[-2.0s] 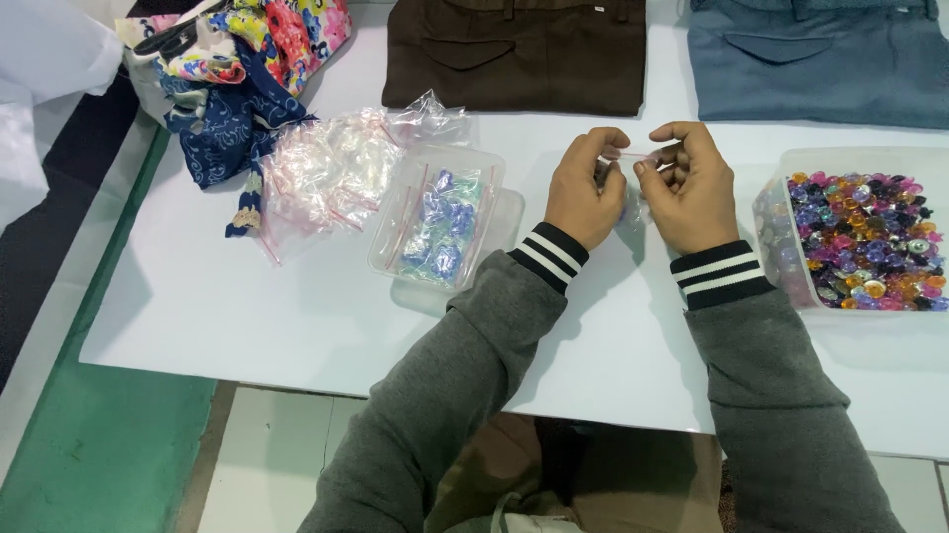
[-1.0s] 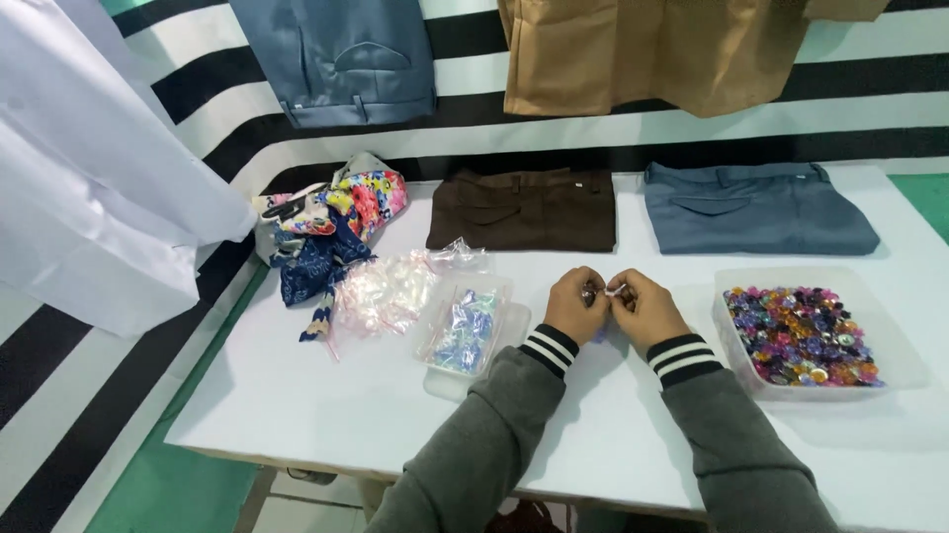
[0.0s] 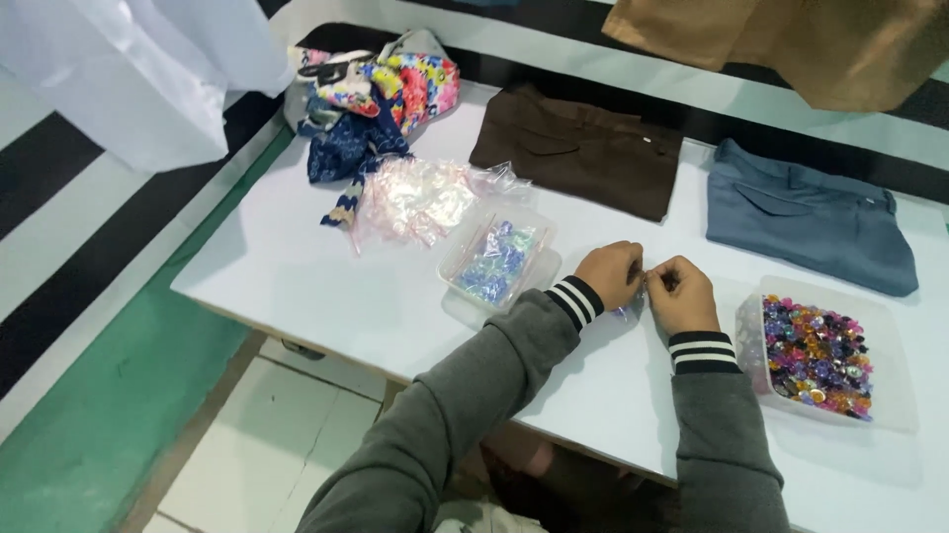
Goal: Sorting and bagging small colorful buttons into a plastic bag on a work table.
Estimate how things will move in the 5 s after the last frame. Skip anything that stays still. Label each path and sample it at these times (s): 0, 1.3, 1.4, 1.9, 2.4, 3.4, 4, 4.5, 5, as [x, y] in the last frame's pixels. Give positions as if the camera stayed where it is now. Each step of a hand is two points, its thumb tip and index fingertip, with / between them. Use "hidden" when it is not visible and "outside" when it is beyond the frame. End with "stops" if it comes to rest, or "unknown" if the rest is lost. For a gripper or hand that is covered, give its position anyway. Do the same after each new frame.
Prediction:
small zip bag of blue buttons: [632, 301] [636, 273] [595, 259] [506, 245] [505, 246] [503, 234] stops
left hand: [636, 277]/[636, 272] [602, 252]/[597, 251] [559, 233]/[555, 230] [482, 220]/[477, 208] [488, 210]/[478, 201] [612, 341]/[603, 296] [680, 404]/[681, 380] [800, 352]/[812, 344] [786, 348]/[790, 347]
right hand: [653, 274]/[652, 279] [629, 285]/[632, 277] [600, 267]/[605, 254] [526, 224]/[535, 207] [513, 251]/[523, 230] [625, 318]/[642, 298] [693, 426]/[690, 411] [854, 403]/[860, 391] [859, 375]/[856, 352]

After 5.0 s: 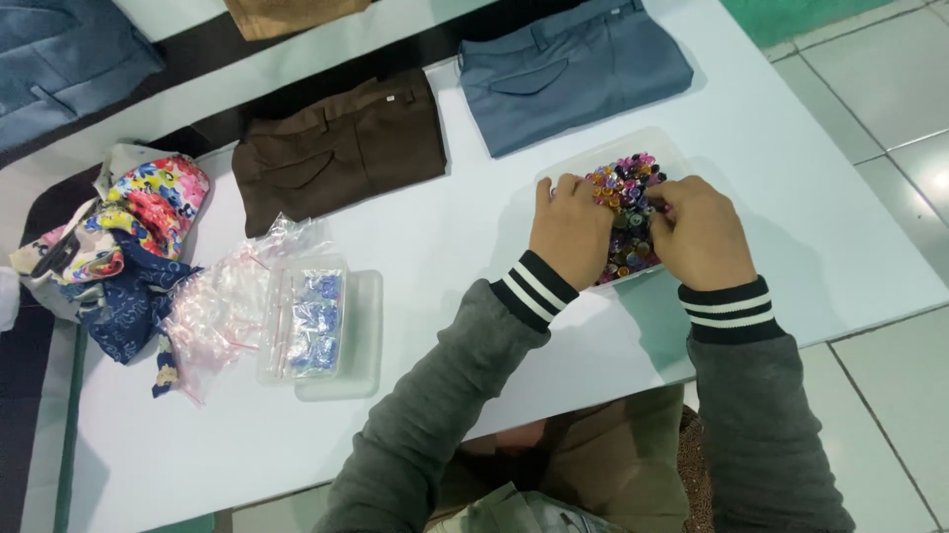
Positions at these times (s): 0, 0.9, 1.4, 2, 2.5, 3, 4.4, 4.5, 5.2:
translucent blue button: hidden hidden hidden hidden hidden hidden [510, 226] [505, 229] [435, 237]
left hand: [593, 229]/[597, 225] [600, 209]/[607, 191] [595, 209]/[602, 190] [588, 212]/[594, 202] [590, 202]/[597, 186] [561, 196]/[574, 179] [508, 232]/[508, 223] [503, 236]/[505, 226] [436, 239]/[436, 231]
right hand: [659, 215]/[649, 193] [613, 201]/[610, 167] [616, 199]/[617, 170] [614, 219]/[611, 205] [619, 215]/[615, 191] [609, 237]/[608, 218] [600, 228]/[596, 217] [574, 230]/[571, 220] [446, 233]/[445, 227]

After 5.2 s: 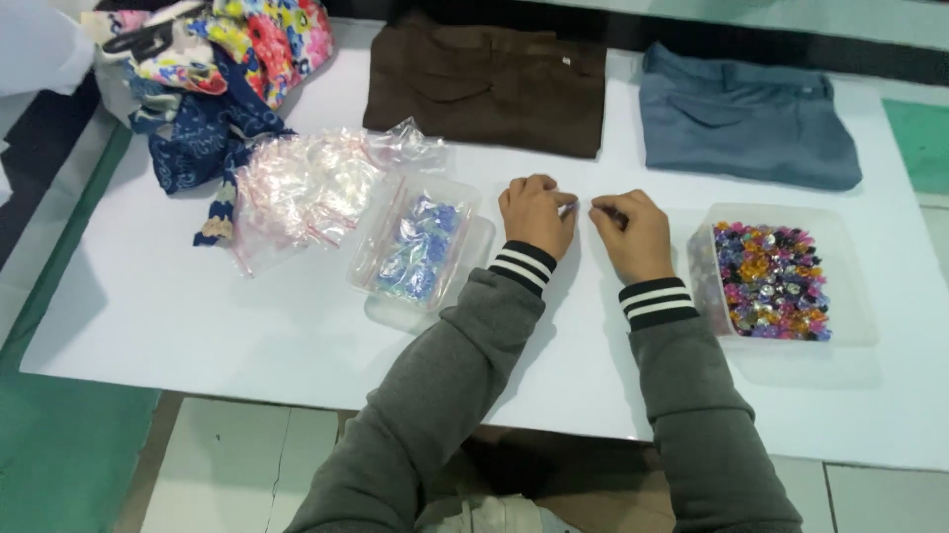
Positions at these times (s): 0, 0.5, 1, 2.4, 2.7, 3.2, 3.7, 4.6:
left hand: [569, 211]/[571, 203] [567, 209]/[564, 198] [574, 209]/[569, 193] [784, 242]/[796, 233] [741, 243]/[743, 245] [737, 261]/[731, 269] [746, 247]/[765, 235] [742, 227]/[761, 217]
right hand: [598, 210]/[597, 204] [591, 212]/[596, 193] [610, 212]/[618, 193] [858, 212]/[838, 249] [850, 215]/[835, 228] [797, 269]/[786, 255] [813, 245]/[801, 228] [778, 255]/[771, 246]

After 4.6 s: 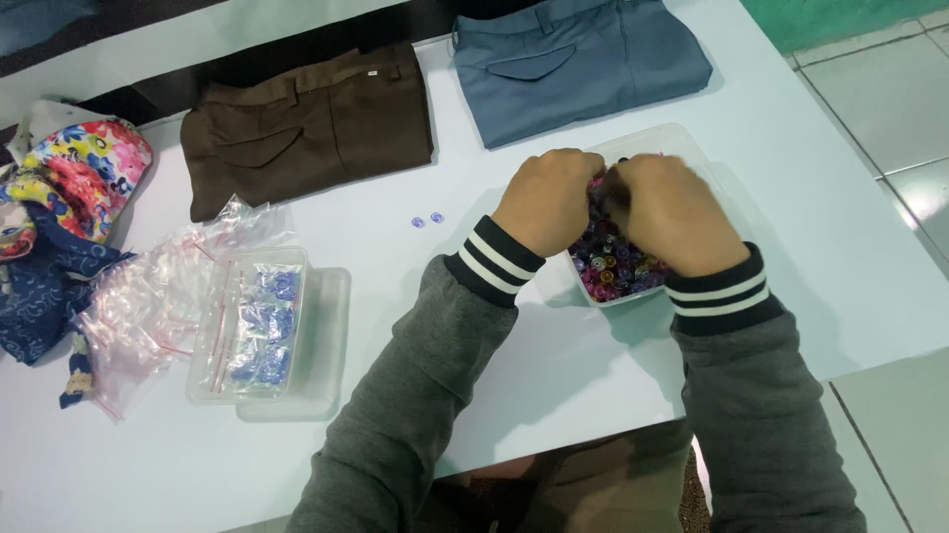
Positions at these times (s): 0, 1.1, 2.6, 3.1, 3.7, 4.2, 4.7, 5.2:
translucent blue button: hidden hidden [589, 146] [588, 148] [525, 167] [410, 236] [415, 240] [418, 237]
translucent blue button: hidden hidden hidden [606, 150] [610, 128] [509, 189] [437, 232] [438, 231]
left hand: [577, 190]/[596, 171] [623, 165]/[616, 165] [589, 153]/[598, 133] [588, 151]/[596, 134] [519, 175]/[523, 160] [407, 248]/[405, 239] stops
right hand: [620, 208]/[614, 199] [639, 175]/[621, 126] [620, 184]/[613, 145] [614, 171]/[599, 158] [608, 135]/[594, 117] [498, 241]/[488, 244] [426, 242]/[423, 235] [424, 242]/[422, 234]

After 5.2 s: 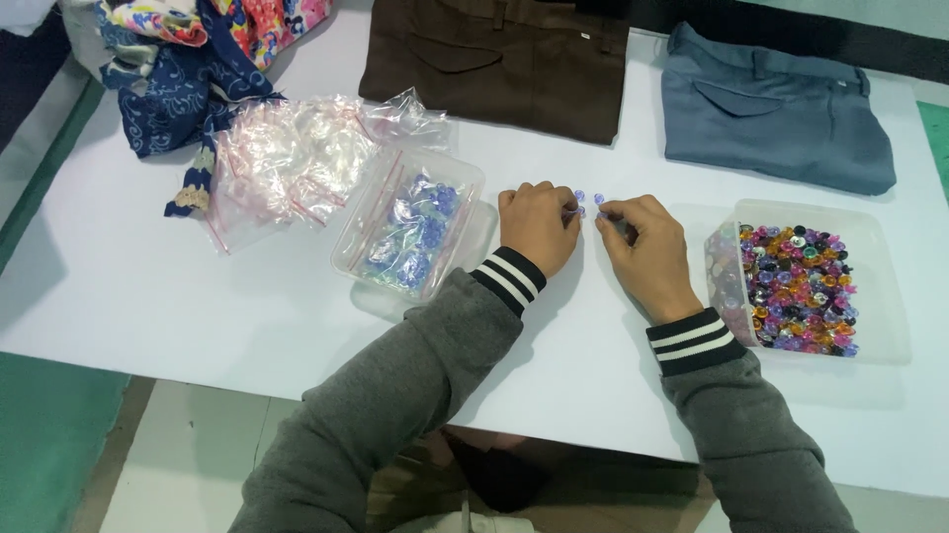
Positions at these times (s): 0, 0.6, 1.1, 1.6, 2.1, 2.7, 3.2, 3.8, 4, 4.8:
left hand: [573, 217]/[571, 211] [575, 207]/[569, 190] [572, 220]/[571, 202] [575, 222]/[568, 206] [645, 259]/[672, 248] [802, 284]/[806, 280] [802, 259]/[816, 255] [807, 243]/[818, 242] [805, 242]/[818, 240] [795, 252]/[806, 245]
right hand: [603, 220]/[603, 212] [609, 218]/[616, 203] [608, 220]/[615, 203] [631, 246]/[633, 229] [737, 310]/[744, 294] [809, 366]/[830, 339] [826, 363]/[836, 337] [810, 306]/[837, 287] [754, 290]/[793, 250] [874, 268]/[858, 251]

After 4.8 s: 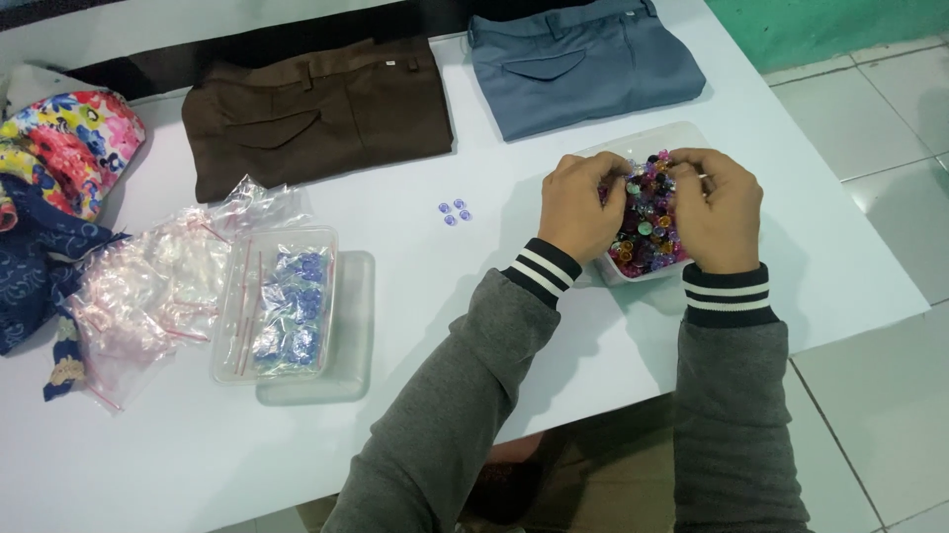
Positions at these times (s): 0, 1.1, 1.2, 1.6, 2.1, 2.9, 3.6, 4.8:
left hand: [621, 183]/[629, 172] [624, 187]/[632, 173] [624, 185]/[632, 173] [622, 182]/[632, 172] [623, 184]/[632, 174] [651, 175]/[643, 178] [625, 157]/[627, 147] [604, 164]/[606, 149]
right hand: [687, 169]/[672, 160] [643, 190]/[643, 178] [644, 189]/[645, 177] [663, 167]/[646, 177] [683, 172]/[659, 196] [650, 188]/[642, 171] [643, 206]/[630, 196] [645, 179]/[644, 168]

